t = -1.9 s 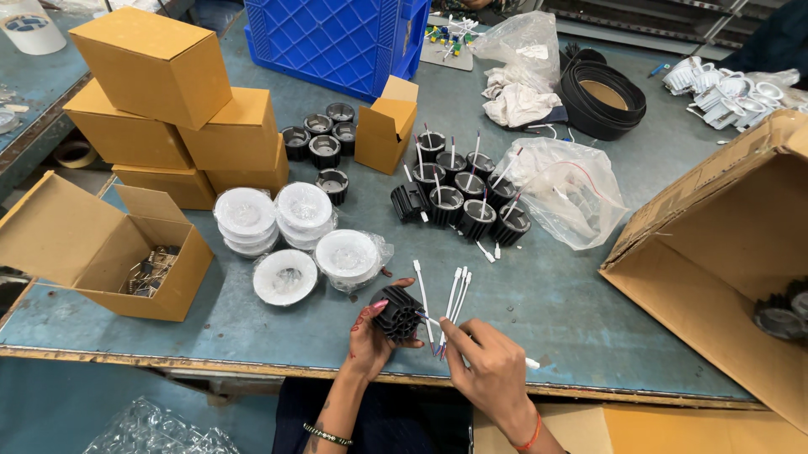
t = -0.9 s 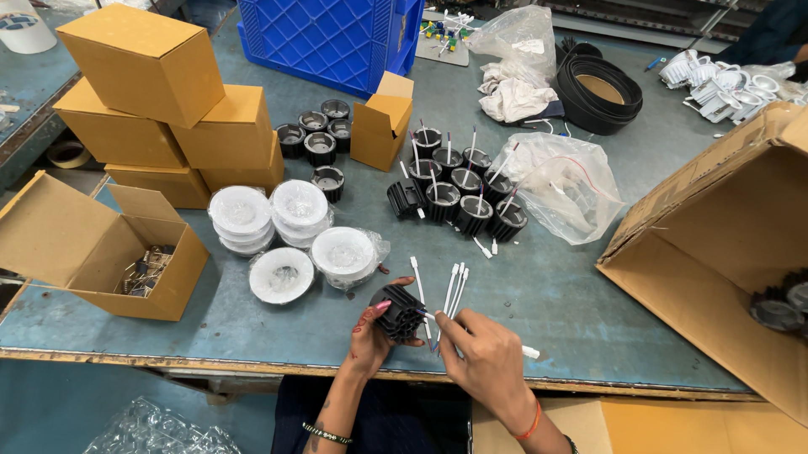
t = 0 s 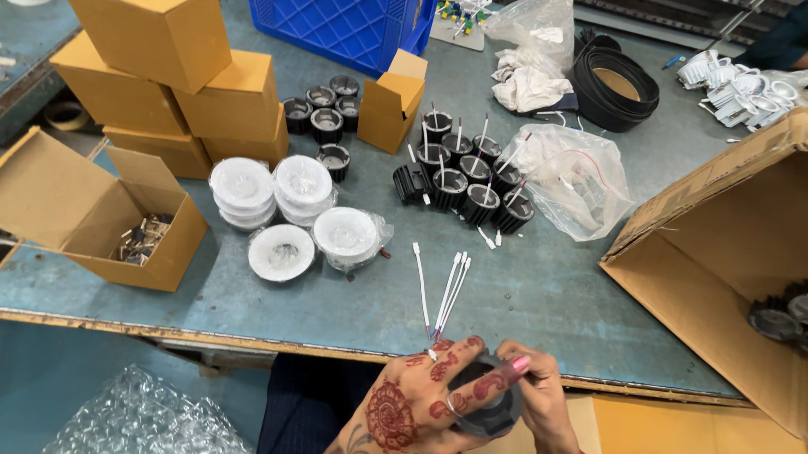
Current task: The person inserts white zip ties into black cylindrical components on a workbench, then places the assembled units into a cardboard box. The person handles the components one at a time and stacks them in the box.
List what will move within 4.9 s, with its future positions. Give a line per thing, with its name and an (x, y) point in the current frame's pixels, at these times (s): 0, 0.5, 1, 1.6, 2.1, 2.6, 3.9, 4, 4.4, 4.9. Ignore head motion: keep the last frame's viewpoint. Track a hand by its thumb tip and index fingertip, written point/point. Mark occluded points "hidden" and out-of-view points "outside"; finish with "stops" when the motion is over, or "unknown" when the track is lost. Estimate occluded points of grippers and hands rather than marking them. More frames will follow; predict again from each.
black finned cylindrical housing: (486, 396) (501, 399) (504, 398) (513, 404) (514, 409) (517, 417) (523, 418) (518, 414) (513, 407) (512, 407)
left hand: (499, 432)/(520, 368) (512, 431)/(543, 361) (515, 438)/(548, 364) (516, 444)/(550, 368) (524, 452)/(557, 370) outside/(559, 372) outside/(561, 367) outside/(561, 366) outside/(563, 367) outside/(560, 367)
right hand: (507, 374)/(502, 378) (519, 366)/(492, 362) (537, 371)/(506, 366) (558, 386)/(527, 374) (553, 388)/(519, 371) (538, 392)/(516, 381) (569, 393)/(523, 377) (580, 401)/(530, 378) (538, 384)/(524, 381) (541, 384)/(523, 381)

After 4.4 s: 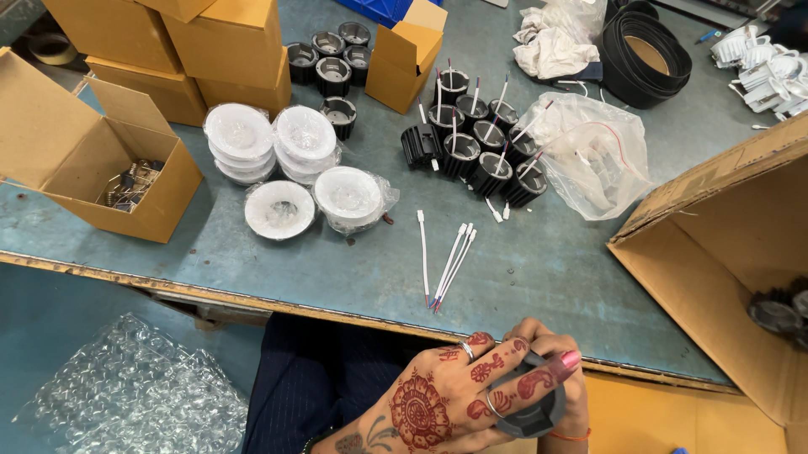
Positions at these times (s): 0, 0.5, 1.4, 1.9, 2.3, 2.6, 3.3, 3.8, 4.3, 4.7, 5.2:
black finned cylindrical housing: (528, 396) (526, 396) (507, 362) (456, 317) (469, 328) (468, 322) (466, 298) (445, 186) (449, 169) stops
white connector wire: hidden hidden hidden (496, 333) (504, 346) (504, 341) (453, 264) (450, 166) (451, 159) stops
left hand: outside/(591, 361) outside/(586, 360) (531, 412)/(515, 291) (477, 335)/(452, 281) (489, 358)/(464, 296) (490, 353)/(463, 294) (486, 311)/(467, 263) (466, 202)/(448, 163) (463, 189)/(448, 148) (426, 245)/(408, 203) (408, 256)/(393, 229)
right hand: (548, 370)/(532, 365) (551, 370)/(531, 365) (531, 368)/(523, 345) (493, 336)/(498, 328) (506, 347)/(509, 336) (510, 346)/(512, 333) (498, 331)/(509, 303) (498, 300)/(500, 294) (494, 292)/(496, 288) (729, 292)/(741, 289) outside

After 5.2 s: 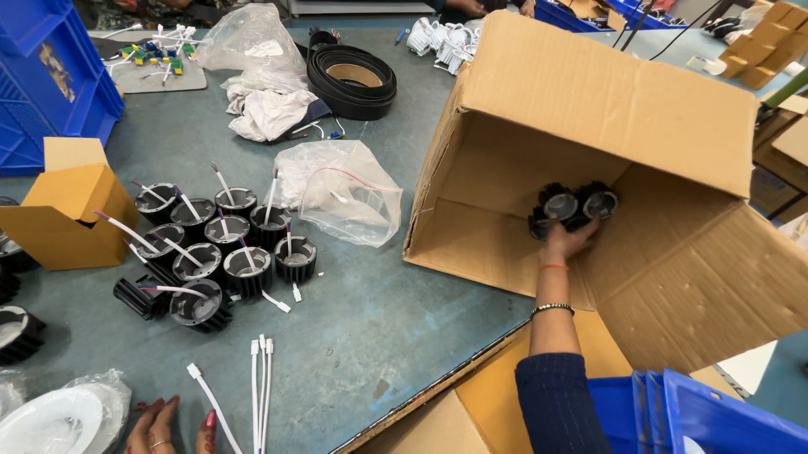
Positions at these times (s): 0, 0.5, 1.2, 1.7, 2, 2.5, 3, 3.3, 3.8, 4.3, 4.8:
black finned cylindrical housing: hidden hidden hidden hidden hidden (425, 340) (335, 379) (335, 379) (335, 379) (325, 406) outside
black finned cylindrical housing: (558, 204) (557, 201) (559, 200) (556, 209) (537, 223) (395, 299) (323, 330) stops
black finned cylindrical housing: hidden hidden hidden hidden hidden (420, 290) (364, 313) stops
white connector wire: (216, 409) (216, 409) (216, 409) (216, 409) (216, 409) (216, 409) (221, 395) (220, 393) (347, 426) (403, 394) outside
left hand: (211, 416)/(172, 402) (217, 416)/(193, 401) (221, 417)/(197, 403) (226, 417)/(203, 398) (222, 417)/(200, 398) (211, 429)/(190, 416) (204, 439)/(194, 440) outside/(179, 448) (287, 428)/(294, 418) (343, 420)/(323, 409) outside/(225, 428)
right hand: (552, 212)/(603, 205) (570, 199)/(601, 211) (559, 204)/(598, 199) (559, 220)/(588, 208) (553, 233)/(564, 211) (423, 333)/(411, 304) (372, 338)/(371, 304) (344, 410)/(333, 391) (364, 439)/(344, 420) (403, 411)/(396, 397) outside

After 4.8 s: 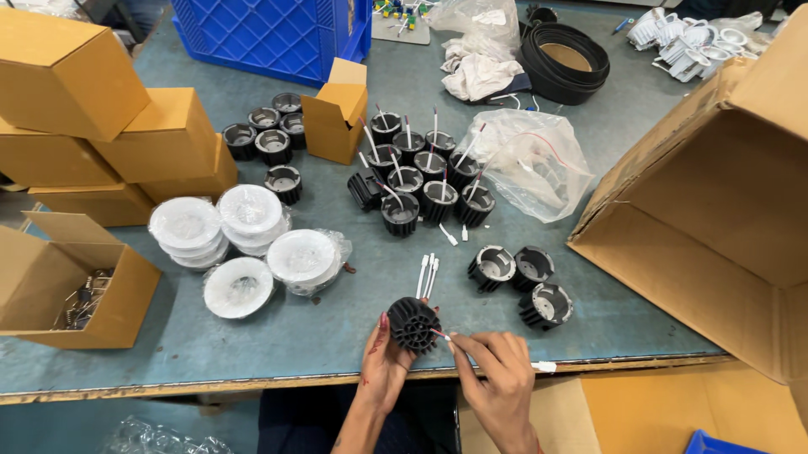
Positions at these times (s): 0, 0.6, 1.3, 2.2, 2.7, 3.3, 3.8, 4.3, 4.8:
black finned cylindrical housing: (413, 324) (419, 328) (420, 336) (492, 402) (437, 366) (428, 364) (417, 363) (419, 360) (410, 369)
white connector wire: (461, 346) (456, 348) (458, 353) hidden hidden (482, 373) (472, 388) (462, 377) (439, 385)
left hand: (382, 314)/(413, 303) (392, 319)/(415, 316) (419, 345)/(410, 339) (488, 452)/(482, 428) (469, 400)/(431, 388) (455, 393)/(421, 392) (444, 393)/(411, 392) (442, 381)/(413, 381) (386, 347)/(393, 353)
right hand: (453, 348)/(455, 335) (438, 350)/(440, 341) (458, 361)/(455, 355) (498, 398)/(488, 353) (472, 392)/(479, 354) (491, 386)/(486, 380) (477, 380)/(473, 371) (467, 385)/(457, 386) (439, 393)/(437, 395)

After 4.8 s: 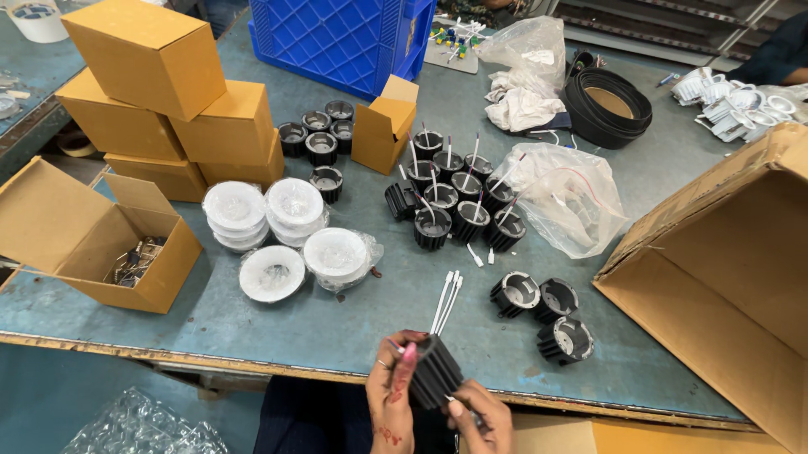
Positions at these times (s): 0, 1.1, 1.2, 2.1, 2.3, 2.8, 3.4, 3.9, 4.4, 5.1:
black finned cylindrical housing: (432, 371) (437, 351) (439, 351) (405, 235) (412, 223) (415, 214) stops
white connector wire: (449, 400) (431, 345) (433, 344) (403, 220) (414, 207) (416, 196) hidden hidden (412, 195) (412, 195)
small open cardboard box: (384, 130) (384, 130) (384, 130) (384, 130) (384, 130) (384, 130) (384, 130) (384, 130) (376, 118) (385, 95)
black finned housing with wire: (403, 201) (403, 201) (403, 201) (403, 201) (403, 201) (403, 201) (390, 189) (386, 178) (387, 170) (387, 170)
left hand: (411, 347)/(417, 354) (454, 374)/(445, 357) (456, 381)/(443, 356) (415, 250)/(394, 217) (418, 240)/(407, 200) (417, 243)/(399, 209) (416, 241)/(391, 207) stops
right hand: (452, 404)/(449, 406) (435, 384)/(460, 335) (440, 382)/(460, 330) (494, 354)/(498, 344) (492, 352)/(493, 345) (507, 329)/(508, 320) (394, 185)/(390, 179) (387, 171)/(382, 162) (381, 132)/(385, 95) (402, 103)/(390, 81)

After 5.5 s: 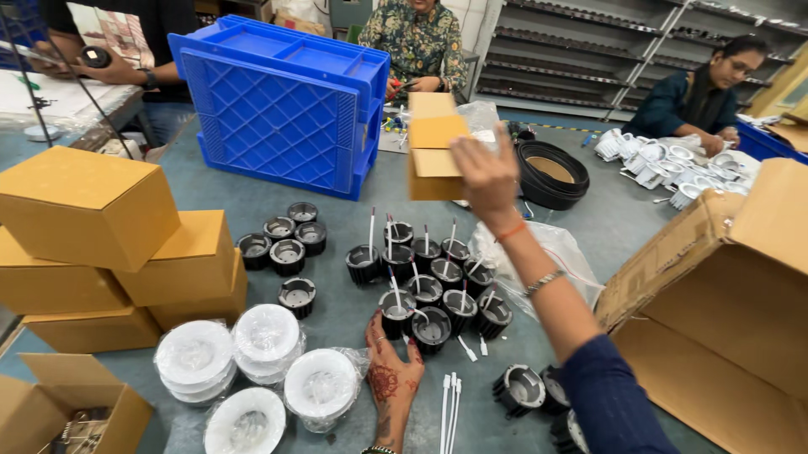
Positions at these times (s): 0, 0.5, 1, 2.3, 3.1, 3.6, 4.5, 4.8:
black finned cylindrical housing: (431, 329) (431, 329) (431, 329) (404, 264) stops
white connector wire: (422, 314) (422, 314) (422, 314) (396, 253) (403, 256) stops
black finned cylindrical housing: (396, 313) (396, 313) (396, 313) (379, 248) (384, 252) stops
black finned cylindrical housing: (519, 390) (519, 390) (519, 390) (519, 390) (519, 390) (519, 390) (518, 392) (392, 449)
white connector wire: (396, 294) (396, 294) (395, 294) (379, 232) stops
white connector wire: (454, 419) (454, 419) (454, 419) (454, 419) (454, 419) (458, 400) (496, 452) outside
small open cardboard box: (438, 151) (566, 246) (566, 259) stops
black finned housing with wire: (364, 264) (364, 264) (364, 264) (357, 230) (362, 238) stops
cluster of black wired housings: (444, 277) (444, 277) (444, 277) (421, 231) (430, 238) stops
left hand: (412, 340)/(377, 309) (413, 343)/(380, 311) (410, 343)/(377, 311) (417, 281)/(370, 232) (445, 411)/(426, 396) (440, 440)/(436, 423) (529, 429)/(516, 357) outside/(385, 403)
right hand: (468, 158)/(455, 141) (573, 245)/(571, 249) (563, 286)/(574, 270) (436, 285)/(457, 227) (544, 350)/(542, 321) outside/(451, 436) outside outside

